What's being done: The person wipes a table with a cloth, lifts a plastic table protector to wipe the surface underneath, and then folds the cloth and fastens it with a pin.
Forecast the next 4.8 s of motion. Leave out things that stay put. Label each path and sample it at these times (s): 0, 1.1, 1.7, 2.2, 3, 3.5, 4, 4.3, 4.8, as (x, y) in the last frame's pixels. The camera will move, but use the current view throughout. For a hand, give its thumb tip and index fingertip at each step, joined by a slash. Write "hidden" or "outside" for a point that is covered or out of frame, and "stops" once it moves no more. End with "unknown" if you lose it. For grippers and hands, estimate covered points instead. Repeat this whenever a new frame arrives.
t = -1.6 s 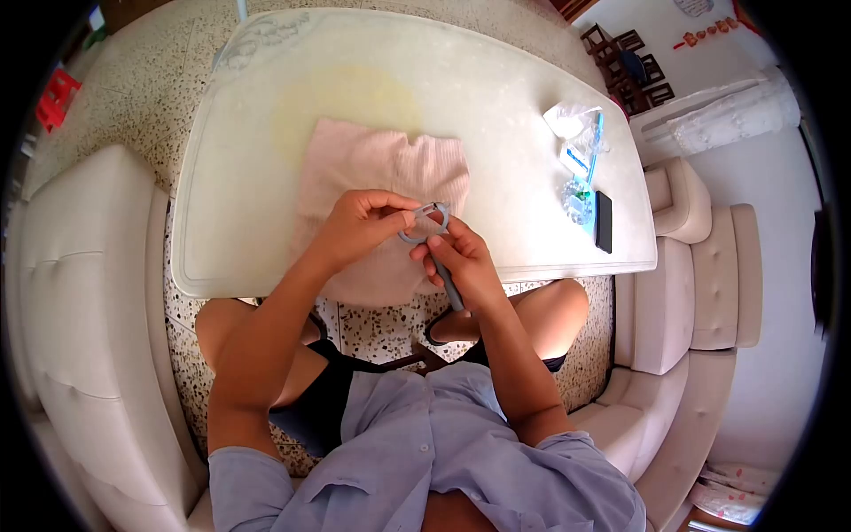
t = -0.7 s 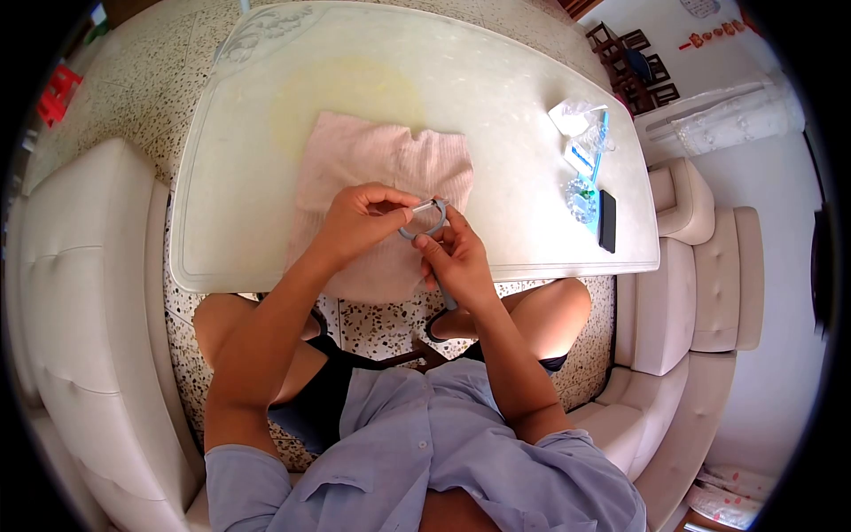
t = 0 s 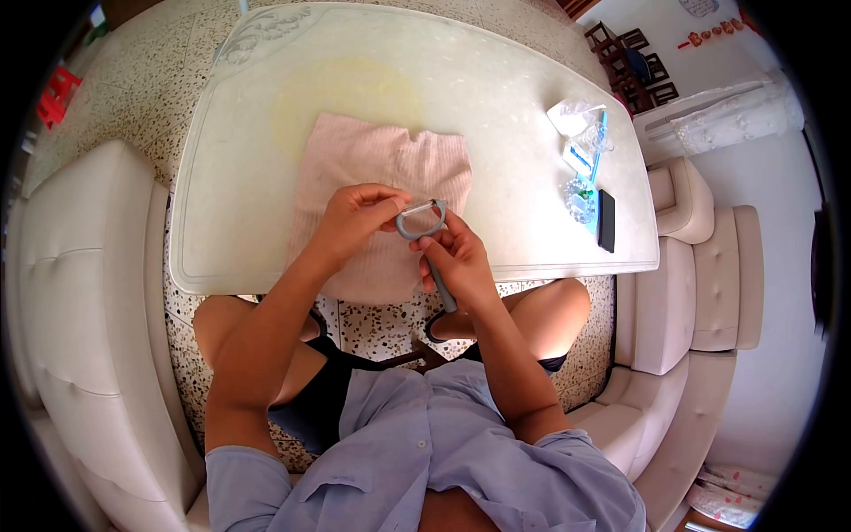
left hand: (399, 202)/(409, 200) (403, 214)/(407, 210) (402, 214)/(403, 212) (405, 219)/(409, 209) (396, 216)/(401, 211) (394, 220)/(399, 210) (396, 223)/(403, 210) (398, 225)/(404, 212) (401, 227)/(410, 217)
right hand: (421, 241)/(425, 205) (421, 247)/(431, 205) (424, 249)/(444, 194) (427, 246)/(456, 191) (420, 245)/(450, 184) (416, 244)/(449, 185) (416, 248)/(442, 190) (415, 249)/(441, 191) (414, 250)/(435, 193)

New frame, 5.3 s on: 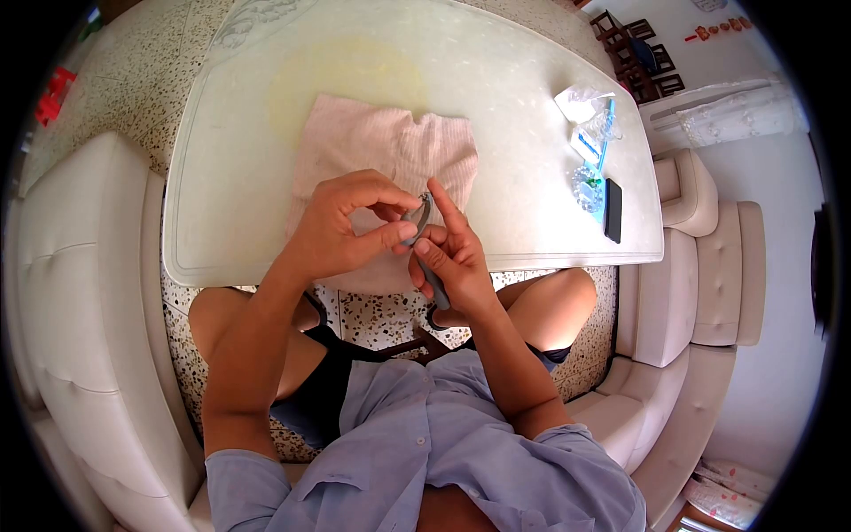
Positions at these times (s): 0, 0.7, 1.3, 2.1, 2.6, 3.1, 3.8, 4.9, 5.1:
gray vegetable peeler: (416, 237) (421, 231) (422, 229) (422, 226) (426, 227) (430, 225) (431, 229) (481, 198) (563, 157)
left hand: (407, 230)/(416, 205) (411, 236)/(417, 204) (413, 234)/(418, 204) (408, 219)/(415, 194) (401, 203)/(409, 190) (403, 199)/(408, 191) (398, 190)/(410, 185) (392, 185)/(404, 182) (355, 169)/(364, 159)
right hand: (417, 242)/(434, 183) (422, 241)/(439, 181) (421, 238)/(437, 179) (420, 236)/(447, 178) (427, 237)/(463, 179) (432, 235)/(460, 180) (434, 239)/(433, 194) (483, 209)/(508, 161) (560, 164)/(578, 140)

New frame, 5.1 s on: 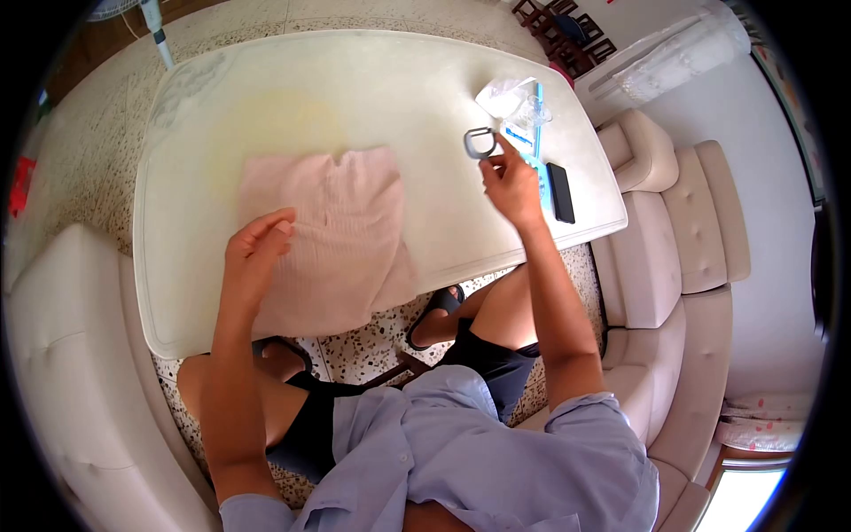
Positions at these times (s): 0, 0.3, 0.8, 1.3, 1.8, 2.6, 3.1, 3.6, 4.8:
pink ribbed cloth: (327, 238) (327, 238) (327, 238) (337, 168) (242, 145) (325, 220) (264, 247) (416, 150) (422, 180)
left hand: (283, 226)/(291, 213) (281, 227)/(277, 204) (274, 228)/(270, 207) (272, 230)/(270, 213) (238, 226)/(236, 218) (305, 268)/(306, 265) (249, 216)/(246, 201) (293, 229)/(296, 221) (289, 220)/(291, 212)
right hand: (483, 165)/(496, 136) (490, 155)/(497, 138) (365, 210)/(358, 189) (302, 168)/(310, 127) (207, 140)/(214, 110) (320, 241)/(295, 212) (241, 284)/(219, 253) (412, 135)/(412, 111) (390, 164)/(395, 135)

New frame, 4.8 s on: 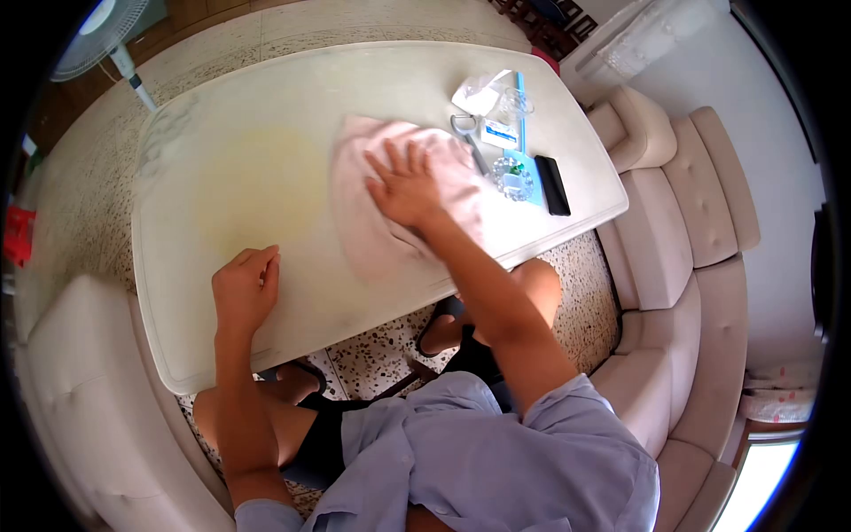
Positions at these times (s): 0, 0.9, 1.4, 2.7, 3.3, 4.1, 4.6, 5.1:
pink ribbed cloth: (406, 193) (482, 241) (320, 281) (240, 324) (227, 288) (315, 236) (213, 256) (315, 221)
left hand: (273, 258)/(274, 249) (259, 262)/(258, 254) (229, 251)/(227, 243) (155, 284)/(151, 279) (207, 261)/(203, 250) (234, 266)/(238, 268) (202, 254)/(201, 246) (229, 257)/(229, 249)
right hand: (368, 183)/(371, 152) (470, 239)/(479, 210) (283, 323)/(263, 291) (245, 380)/(218, 354) (203, 316)/(184, 294) (308, 250)/(305, 211) (195, 269)/(178, 242) (310, 232)/(308, 193)

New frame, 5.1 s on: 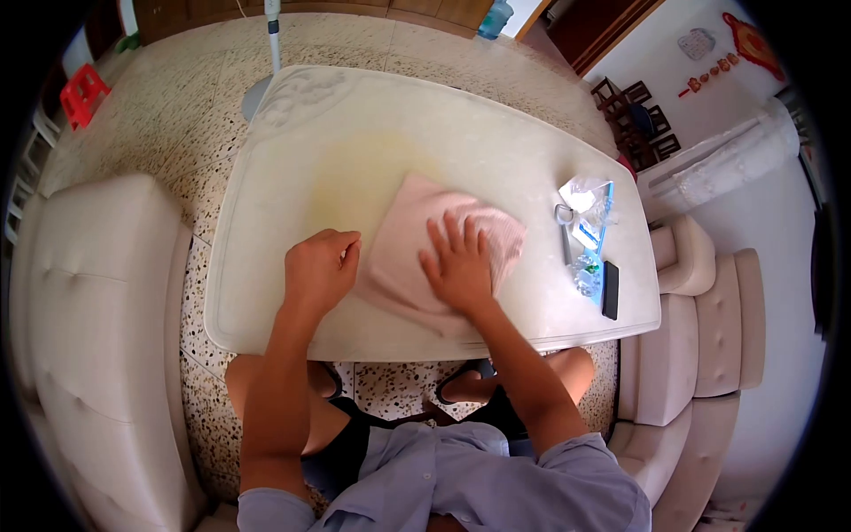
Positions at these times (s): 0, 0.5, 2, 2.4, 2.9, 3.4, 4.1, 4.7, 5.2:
left hand: (355, 246)/(356, 239) (393, 248)/(396, 237) (396, 240)/(396, 231) (396, 241)/(395, 232) (395, 245)/(395, 237) (395, 245)/(395, 237) (399, 252)/(397, 229) (397, 252)/(393, 228) (389, 257)/(385, 235)
right hand: (423, 257)/(434, 222) (429, 178)/(428, 168) (438, 119)/(445, 123) stops

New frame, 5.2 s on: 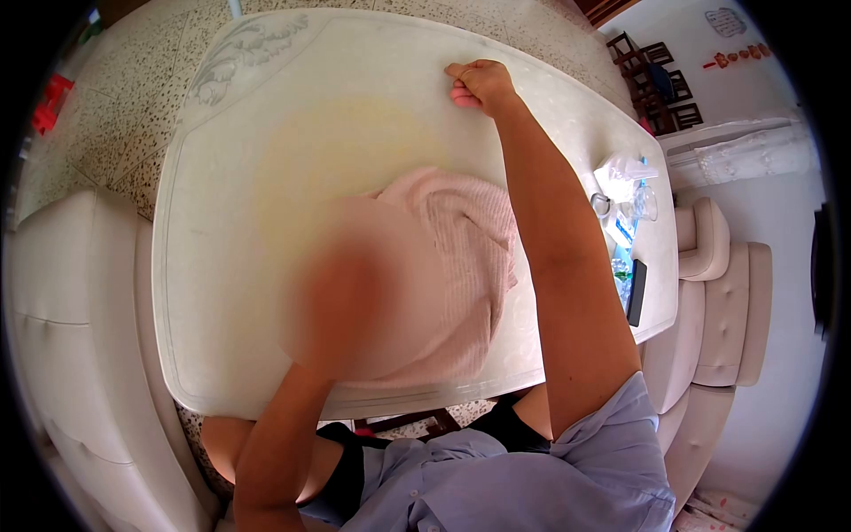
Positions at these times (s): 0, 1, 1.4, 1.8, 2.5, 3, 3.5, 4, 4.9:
pink ribbed cloth: (428, 275) (428, 275) (423, 279) (416, 222) (411, 214) (415, 213) (418, 201) (423, 199) (418, 171)
left hand: (375, 281)/(368, 252) (390, 274)/(388, 263) (387, 278)/(386, 265) (387, 272)/(384, 255) (387, 270)/(384, 249) (388, 275)/(384, 250) (388, 276)/(384, 250) (388, 279)/(383, 248) (380, 277)/(378, 253)
right hand: (444, 69)/(456, 74) (457, 95)/(463, 91) (467, 229)/(478, 203) (423, 109)/(422, 89) (423, 121)/(426, 101) (427, 148)/(427, 113) (424, 115)/(426, 90) (429, 118)/(428, 93) (438, 86)/(443, 68)

